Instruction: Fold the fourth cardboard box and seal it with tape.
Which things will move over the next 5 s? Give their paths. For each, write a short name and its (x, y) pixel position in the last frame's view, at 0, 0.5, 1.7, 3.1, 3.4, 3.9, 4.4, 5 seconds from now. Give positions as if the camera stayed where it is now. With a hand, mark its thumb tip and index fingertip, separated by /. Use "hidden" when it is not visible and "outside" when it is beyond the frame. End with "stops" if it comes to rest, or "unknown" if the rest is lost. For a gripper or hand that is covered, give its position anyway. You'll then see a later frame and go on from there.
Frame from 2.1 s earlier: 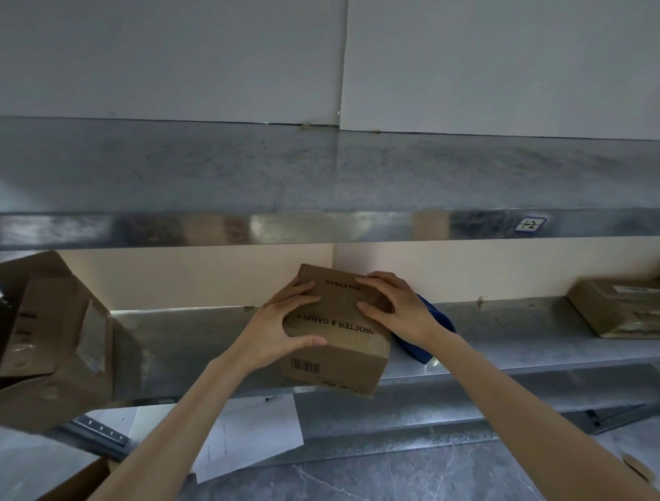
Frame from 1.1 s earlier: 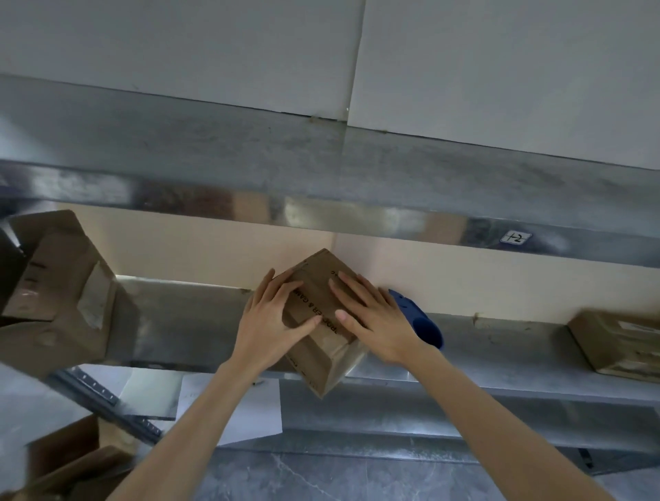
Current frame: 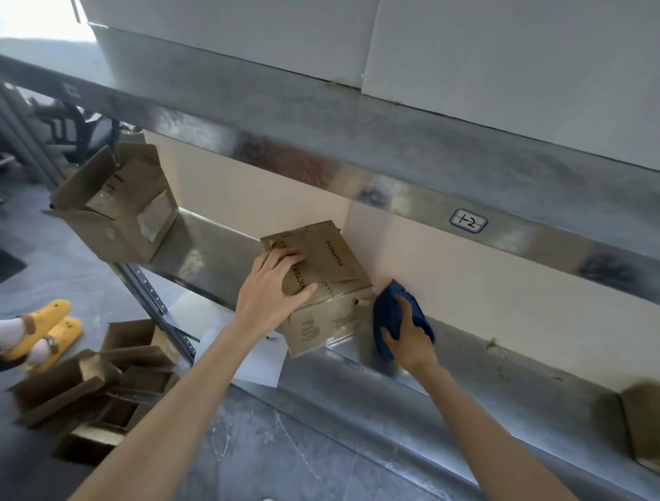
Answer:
Procter & Gamble cardboard box: (318, 286) (317, 285) (286, 288) (268, 276) stops
blue tape dispenser: (400, 322) (400, 319) (342, 278) (281, 336) (278, 333) (288, 330) (287, 329) (300, 334)
left hand: (314, 282)/(302, 255) (316, 283)/(305, 254) (289, 272)/(294, 248) (290, 324)/(309, 294) (302, 322)/(312, 290) (305, 307)/(310, 277) (291, 300)/(301, 293) (286, 281)/(298, 280)
right hand: (386, 330)/(401, 295) (394, 328)/(404, 287) (349, 274)/(355, 241) (305, 328)/(313, 286) (304, 321)/(314, 281) (311, 318)/(323, 278) (307, 332)/(310, 289) (312, 345)/(299, 303)

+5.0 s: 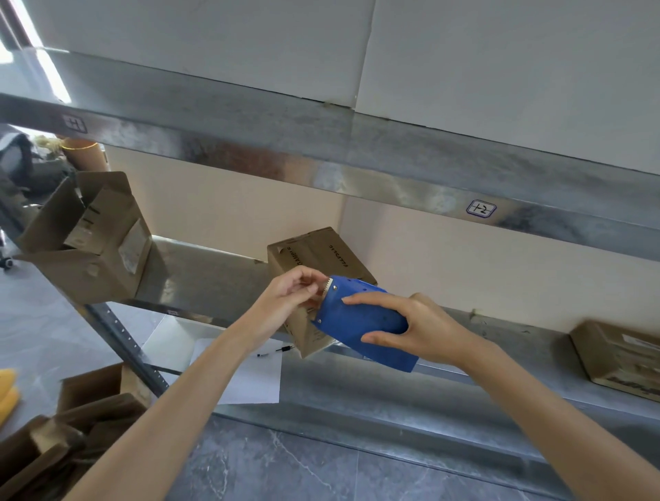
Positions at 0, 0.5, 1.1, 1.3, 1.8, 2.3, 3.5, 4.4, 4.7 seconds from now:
Procter & Gamble cardboard box: (315, 274) (315, 274) (315, 274) (315, 274) (315, 274) (315, 274) (320, 300) (317, 294) (316, 292)
blue tape dispenser: (366, 322) (368, 326) (366, 330) (362, 335) (357, 340) (361, 349) (398, 342) (388, 338) (386, 336)
left hand: (315, 285)/(326, 282) (314, 288)/(313, 288) (310, 294)/(315, 294) (304, 298)/(308, 300) (296, 304)/(300, 307) (297, 310)/(301, 313) (284, 308)/(298, 292) (294, 308)/(299, 289) (295, 306)/(298, 289)
right hand: (361, 335)/(344, 300) (360, 340)/(342, 302) (357, 349)/(340, 307) (354, 350)/(335, 311) (348, 351)/(326, 318) (354, 362)/(334, 325) (389, 351)/(369, 315) (379, 348)/(363, 316) (376, 345)/(361, 311)

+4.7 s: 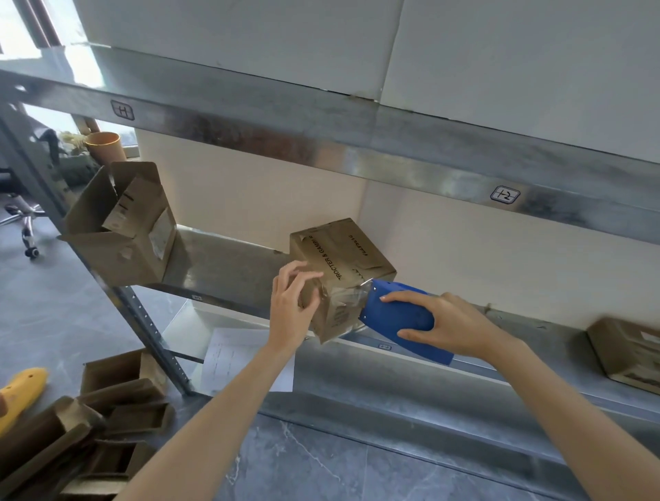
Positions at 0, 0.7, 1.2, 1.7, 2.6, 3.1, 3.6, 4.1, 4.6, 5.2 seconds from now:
Procter & Gamble cardboard box: (338, 277) (339, 276) (340, 274) (341, 275) (348, 275) (357, 282) (356, 283) (355, 282) (354, 282) (361, 279)
blue tape dispenser: (406, 319) (400, 310) (406, 308) (417, 307) (431, 302) (474, 293) (484, 288) (470, 282) (477, 282) (493, 279)
left hand: (316, 291)/(320, 275) (323, 298)/(319, 278) (332, 308)/(327, 276) (340, 314)/(330, 274) (352, 308)/(338, 272) (362, 307)/(345, 272) (358, 310)/(343, 274) (356, 310)/(342, 274) (354, 308)/(339, 275) (362, 306)/(352, 271)
right hand: (397, 329)/(382, 296) (388, 323)/(376, 287) (398, 324)/(380, 290) (406, 322)/(386, 291) (413, 311)/(392, 277) (458, 306)/(442, 277) (467, 297)/(454, 268) (453, 293)/(440, 262) (463, 295)/(444, 267) (478, 288)/(464, 260)

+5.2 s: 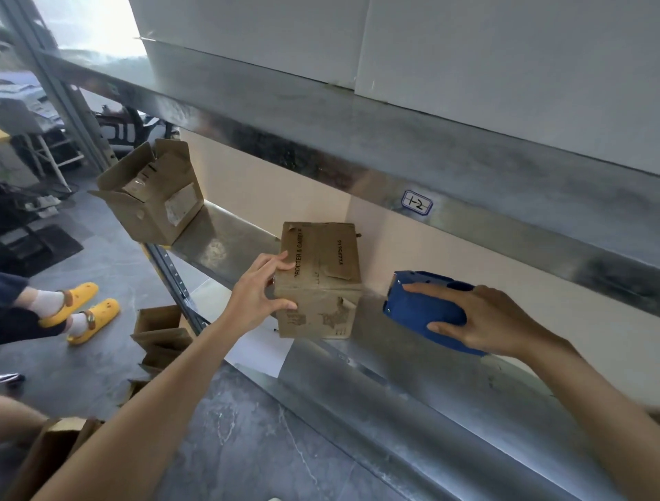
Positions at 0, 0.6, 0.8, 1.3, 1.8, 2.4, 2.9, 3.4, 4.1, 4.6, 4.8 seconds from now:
blue tape dispenser: (433, 309) (398, 306) (395, 299) (403, 326) (401, 323) (406, 325) stops
left hand: (300, 305)/(296, 267) (296, 307)/(292, 266) (296, 308)/(291, 266) (296, 306)/(290, 265) (296, 304)/(292, 262) (296, 293)/(295, 263) (294, 285)/(295, 263) (282, 273)/(294, 262) (280, 276)/(294, 260) (272, 284)/(291, 263) (272, 280)/(291, 263)
right hand: (427, 317)/(408, 279) (385, 311)/(371, 271) (376, 306)/(364, 269) (391, 334)/(399, 297) (386, 328)/(404, 289) (328, 295)/(335, 262) (327, 287)/(334, 266) (332, 280)/(333, 268) (355, 278)/(336, 268) (364, 291)/(337, 268) (364, 288)/(338, 271)

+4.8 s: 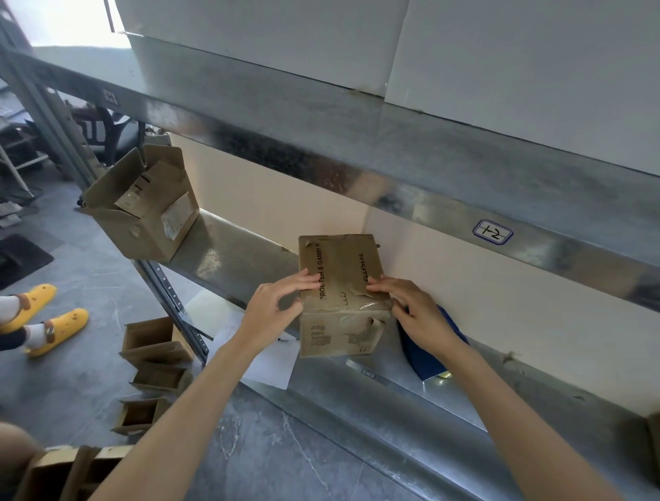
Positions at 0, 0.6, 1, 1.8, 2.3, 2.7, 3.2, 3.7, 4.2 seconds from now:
Procter & Gamble cardboard box: (342, 295) (341, 295) (323, 295) (309, 295) (300, 291) (306, 284) stops
left hand: (299, 301)/(319, 282) (329, 317)/(321, 283) (295, 306)/(296, 279) (275, 293)/(269, 270) (277, 281)/(266, 252) (295, 272)/(272, 239) (306, 260)/(285, 225) (305, 262)/(284, 224) (289, 302)/(276, 251)
right hand: (395, 305)/(369, 288) (367, 301)/(364, 286) (340, 326)/(339, 298) (302, 337)/(320, 295) (314, 310)/(318, 262) (320, 307)/(337, 265) (313, 260)/(327, 236) (314, 264)/(327, 239) (319, 296)/(330, 259)

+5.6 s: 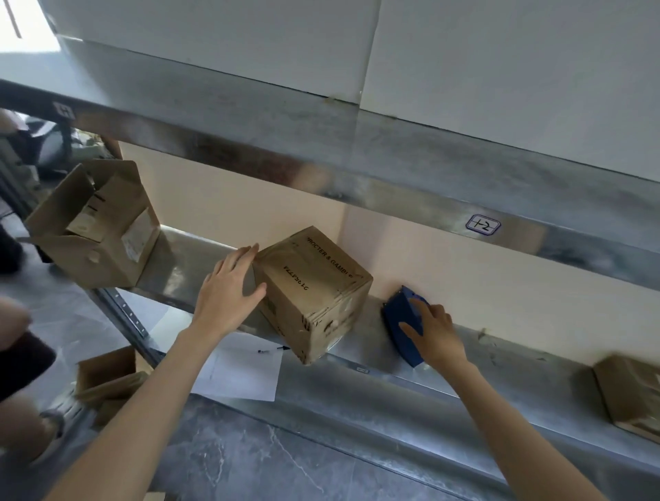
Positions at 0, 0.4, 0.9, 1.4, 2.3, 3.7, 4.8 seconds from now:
Procter & Gamble cardboard box: (312, 293) (316, 293) (320, 291) (323, 293) (303, 284) (313, 300) (312, 294)
blue tape dispenser: (408, 324) (415, 323) (415, 322) (419, 300) (335, 317) (404, 334) (400, 330)
left hand: (266, 282)/(255, 242) (275, 295)/(258, 260) (297, 297)/(278, 270) (323, 320)/(293, 273) (275, 294)/(289, 274) (286, 318)/(293, 292) (295, 318)/(297, 301)
right hand: (403, 322)/(413, 299) (404, 333)/(411, 294) (410, 330)/(407, 289) (407, 309)/(407, 262) (328, 329)/(310, 299) (394, 345)/(375, 310) (389, 341)/(373, 306)

